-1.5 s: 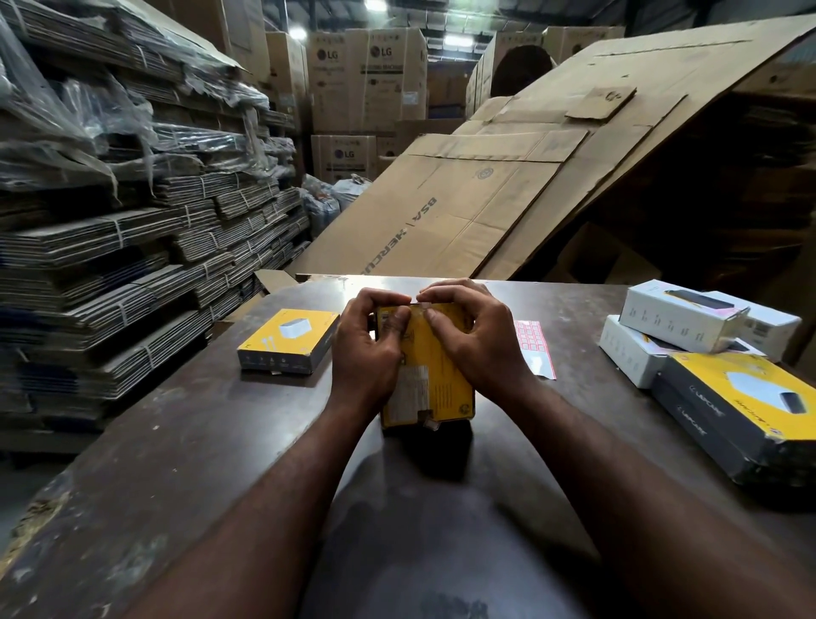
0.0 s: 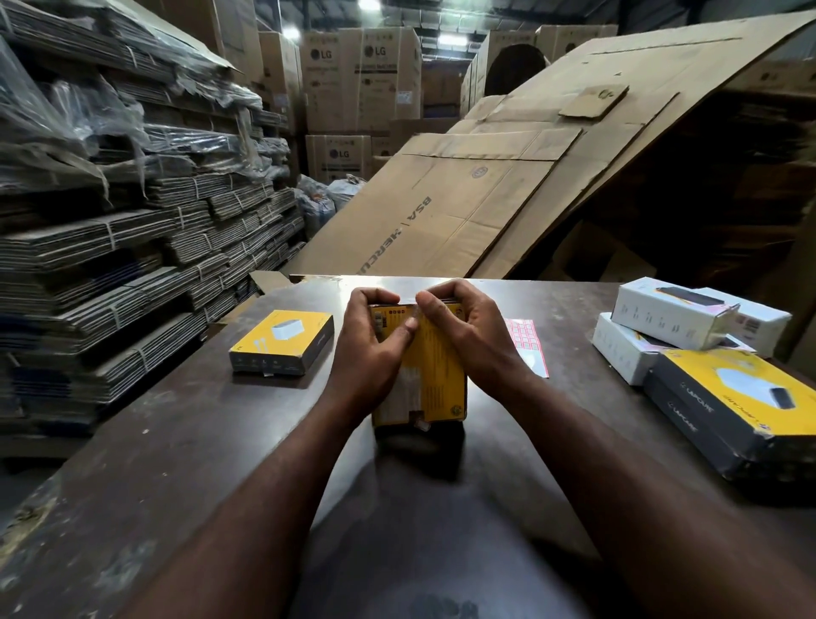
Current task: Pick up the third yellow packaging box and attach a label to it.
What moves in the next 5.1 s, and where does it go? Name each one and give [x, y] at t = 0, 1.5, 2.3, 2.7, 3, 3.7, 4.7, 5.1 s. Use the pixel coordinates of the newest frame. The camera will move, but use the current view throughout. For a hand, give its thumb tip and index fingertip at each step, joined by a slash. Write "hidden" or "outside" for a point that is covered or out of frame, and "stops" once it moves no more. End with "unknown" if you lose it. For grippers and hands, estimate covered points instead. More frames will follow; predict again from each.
yellow and black packaging box: [420, 365] [403, 340] [413, 349] [420, 351] [426, 348] [408, 332] [395, 347] [394, 348]
left hand: [417, 312]/[395, 300] [383, 305]/[380, 282] [408, 310]/[382, 281] [415, 335]/[386, 291] [422, 353]/[391, 313] [389, 342]/[386, 311] [384, 326]/[382, 335] [385, 329]/[385, 341]
right hand: [419, 294]/[419, 299] [413, 304]/[415, 289] [414, 326]/[410, 279] [427, 322]/[434, 277] [446, 306]/[455, 278] [420, 341]/[418, 325] [409, 346]/[414, 341] [412, 348]/[412, 347]

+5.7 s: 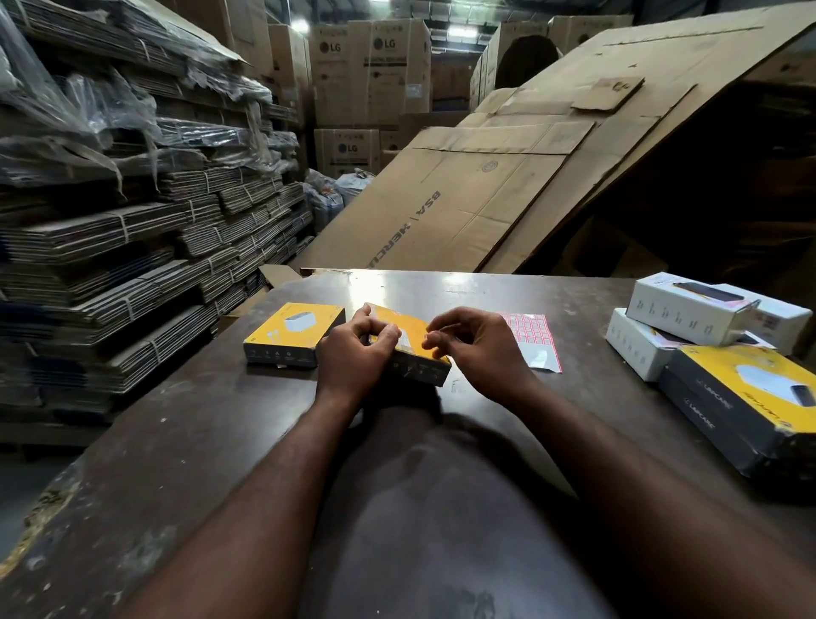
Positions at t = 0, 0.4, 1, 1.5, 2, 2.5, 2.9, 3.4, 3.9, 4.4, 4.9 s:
yellow and black packaging box: [404, 342] [404, 342] [403, 342] [404, 342] [407, 342] [407, 344] [415, 345] [433, 333] [431, 337] [417, 339] [420, 339]
left hand: [394, 329]/[395, 339] [394, 330]/[395, 339] [393, 328]/[394, 337] [400, 325]/[397, 333] [397, 327]/[398, 334] [402, 329]/[405, 333] [402, 335]/[407, 320] [409, 333]/[421, 306] [399, 328]/[404, 310] [411, 313]/[396, 313] [406, 347]/[393, 317]
right hand: [427, 337]/[428, 332] [431, 337]/[437, 321] [433, 351]/[426, 351] [424, 353]/[418, 352] [424, 352]/[417, 350] [425, 357]/[418, 351] [418, 359]/[421, 328] [431, 362]/[453, 300] [438, 331]/[454, 306] [431, 318]/[420, 323] [422, 336]/[427, 317]

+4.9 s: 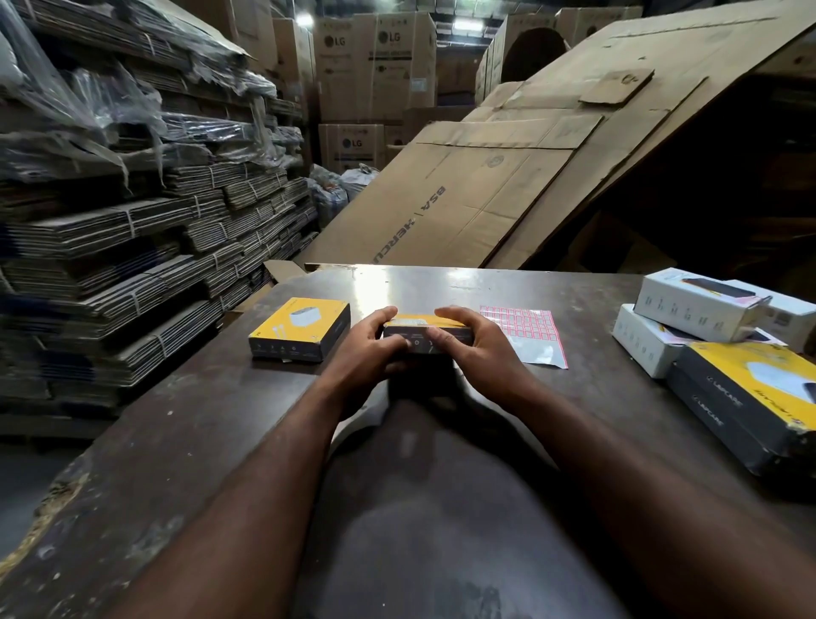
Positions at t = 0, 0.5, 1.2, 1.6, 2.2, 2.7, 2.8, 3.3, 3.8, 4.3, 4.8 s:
yellow and black packaging box: [426, 334] [408, 328] [423, 323] [431, 320] [424, 320] [439, 344] [440, 345] [530, 336] [739, 331] [811, 368] [777, 371]
left hand: [411, 342]/[398, 312] [405, 327]/[399, 306] [436, 314]/[416, 303] [422, 338]/[415, 300] [395, 305]/[382, 274] [419, 328]/[391, 316] [418, 326]/[402, 339] [500, 316]/[499, 333] [728, 305]/[699, 333] [808, 339]/[753, 351] [772, 350]/[727, 363]
right hand: [428, 331]/[433, 313] [419, 362]/[426, 312] [459, 312]/[441, 308] [441, 323]/[449, 297] [457, 302]/[476, 285] [473, 322]/[475, 326] [472, 336]/[474, 337] [564, 323]/[573, 339] [797, 308]/outside outside outside

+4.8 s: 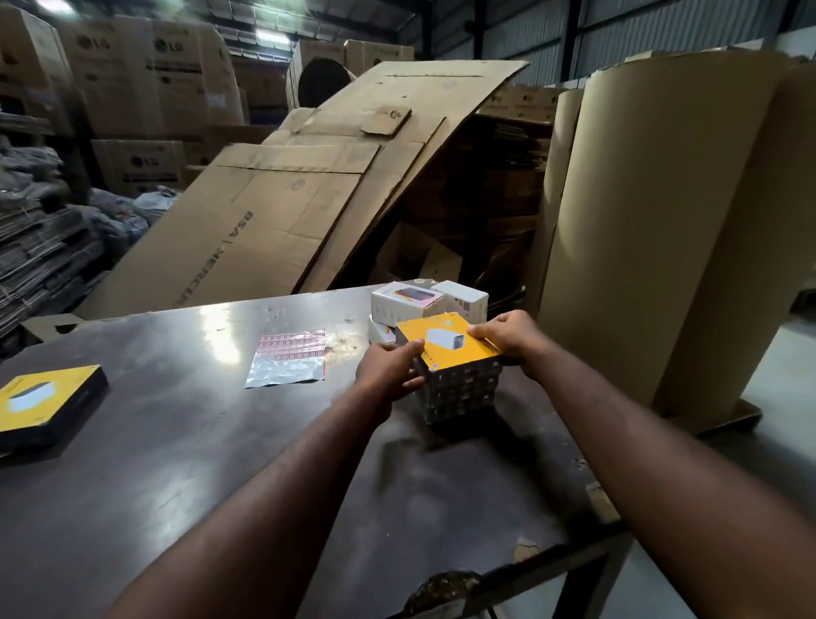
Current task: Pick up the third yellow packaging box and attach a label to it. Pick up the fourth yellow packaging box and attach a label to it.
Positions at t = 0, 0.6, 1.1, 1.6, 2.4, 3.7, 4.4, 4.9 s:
yellow and black packaging box: [32, 407] [32, 407] [32, 407] [32, 407] [32, 407] [32, 407] [65, 405] [62, 408]
white product box: [407, 303] [407, 303] [407, 303] [404, 300] [384, 300] [371, 310] stops
white product box: [462, 300] [462, 300] [455, 298] [428, 277] [423, 295] stops
left hand: [422, 339]/[411, 351] [408, 322]/[388, 324] [391, 311]/[376, 309] [408, 298]/[385, 303] [390, 299]/[366, 292] [262, 333]/[245, 310] outside outside
right hand: [466, 330]/[478, 332] [471, 307]/[484, 308] [455, 312]/[479, 296] [435, 299]/[445, 266] [419, 298]/[418, 288] [317, 304]/[308, 287] [26, 461]/[46, 396] [48, 452]/[66, 398]

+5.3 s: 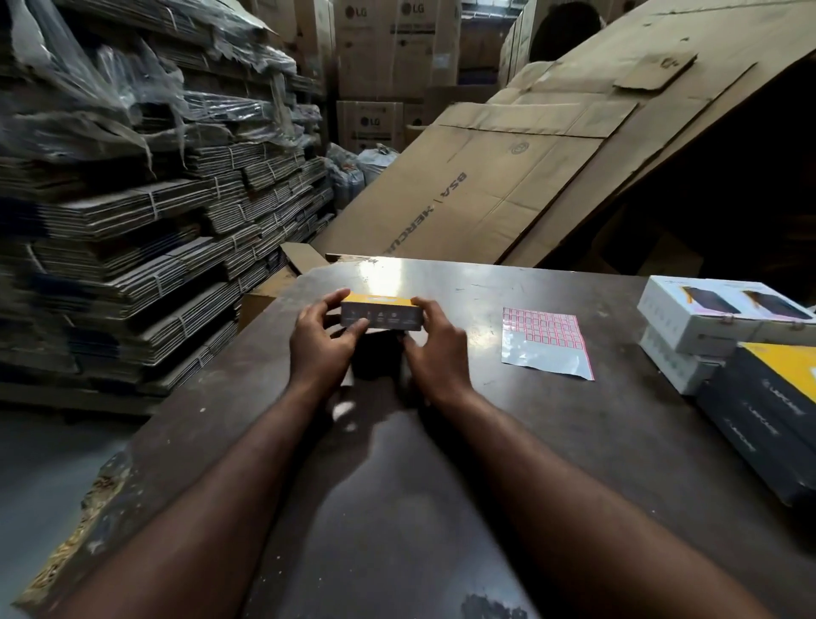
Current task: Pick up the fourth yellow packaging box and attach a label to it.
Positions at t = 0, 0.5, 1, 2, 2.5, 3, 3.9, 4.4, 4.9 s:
yellow and black packaging box: [381, 313] [465, 308] [482, 359] [492, 359] [482, 356] [477, 353] stops
left hand: [365, 324]/[349, 292] [456, 283]/[441, 258] [457, 310]/[460, 295] [473, 307]/[468, 300] [463, 303]/[464, 293] [462, 298]/[463, 287] [461, 294]/[461, 285] [455, 291]/[455, 284] [463, 292]/[461, 283]
right hand: [403, 333]/[412, 298] [480, 301]/[498, 276] [498, 312]/[498, 307] [499, 296]/[493, 296] [488, 287]/[487, 292] [490, 287]/[483, 290] [490, 289]/[485, 289] [487, 282]/[482, 286] [485, 282]/[480, 290]

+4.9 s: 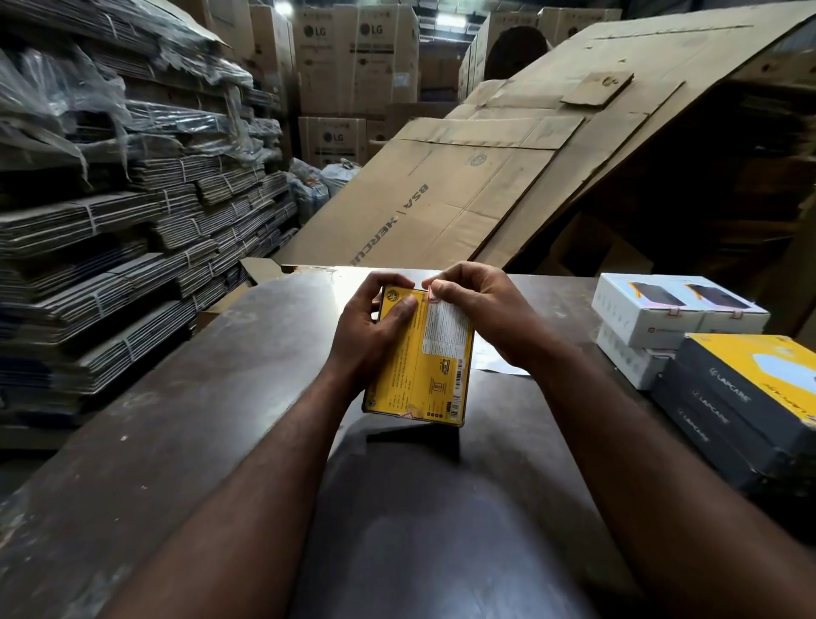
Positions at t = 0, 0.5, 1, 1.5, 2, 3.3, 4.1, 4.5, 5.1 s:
yellow and black packaging box: [420, 355] [417, 355] [419, 354] [425, 353] [429, 353] [442, 350] [426, 350] [439, 339] [445, 341]
left hand: [412, 293]/[410, 284] [408, 291]/[409, 284] [409, 289]/[411, 284] [406, 289]/[408, 286] [416, 287]/[418, 284] [427, 292]/[429, 286] [430, 289]/[403, 287] [415, 282]/[414, 267] [429, 290]/[412, 257]
right hand: [436, 282]/[432, 291] [435, 280]/[431, 292] [430, 289]/[433, 289] [432, 287]/[433, 288] [439, 289]/[440, 287] [457, 276]/[455, 286] [449, 270]/[449, 279] [448, 312]/[472, 283] [447, 332]/[480, 291]

